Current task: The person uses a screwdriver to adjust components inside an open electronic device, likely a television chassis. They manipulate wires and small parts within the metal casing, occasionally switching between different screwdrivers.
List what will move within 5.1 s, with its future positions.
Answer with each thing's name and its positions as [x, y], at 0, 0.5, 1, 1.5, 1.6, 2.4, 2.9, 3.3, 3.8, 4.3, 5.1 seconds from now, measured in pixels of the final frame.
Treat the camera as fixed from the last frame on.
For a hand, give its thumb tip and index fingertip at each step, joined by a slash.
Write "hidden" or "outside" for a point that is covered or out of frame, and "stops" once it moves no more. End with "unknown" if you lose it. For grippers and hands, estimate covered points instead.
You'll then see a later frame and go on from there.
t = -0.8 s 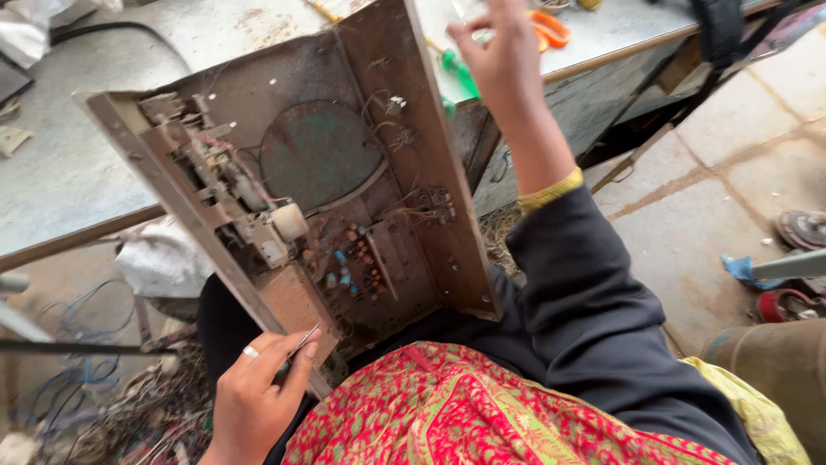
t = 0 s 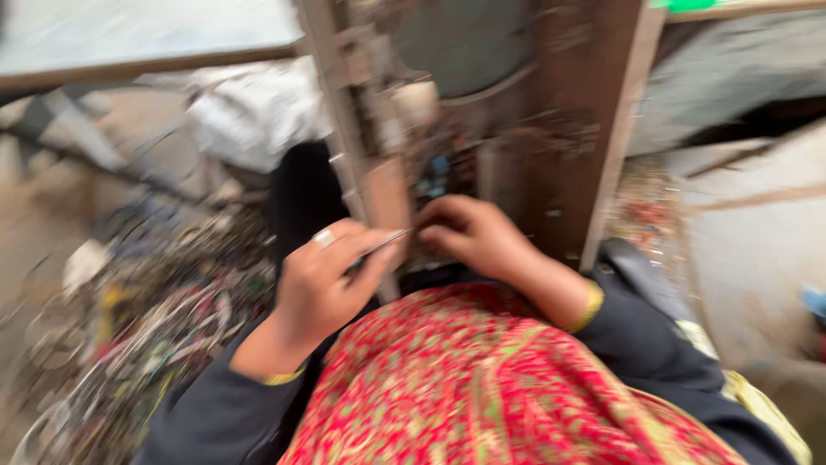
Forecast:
small green-handled screwdriver: [365, 258] [377, 259] [382, 263] [382, 261] [381, 262] [436, 280] [460, 217] [437, 235] [440, 213] [315, 118] [349, 111]
left hand: [390, 245]/[390, 231] [401, 251]/[401, 236] [403, 257]/[401, 243] [405, 256]/[403, 241] [405, 256]/[402, 241] [425, 279]/[430, 263] [392, 254]/[369, 209] [395, 266]/[374, 210] [385, 233]/[364, 172] [345, 99]/[350, 90] [374, 95]/[366, 82]
right hand: [428, 235]/[424, 228] [418, 241]/[415, 231] [410, 244]/[414, 234] [410, 247]/[415, 236] [411, 248]/[415, 237] [411, 294]/[402, 261] [447, 237]/[449, 210] [432, 256]/[430, 227] [432, 240]/[423, 201] [407, 81]/[396, 60] [381, 92]/[370, 85]

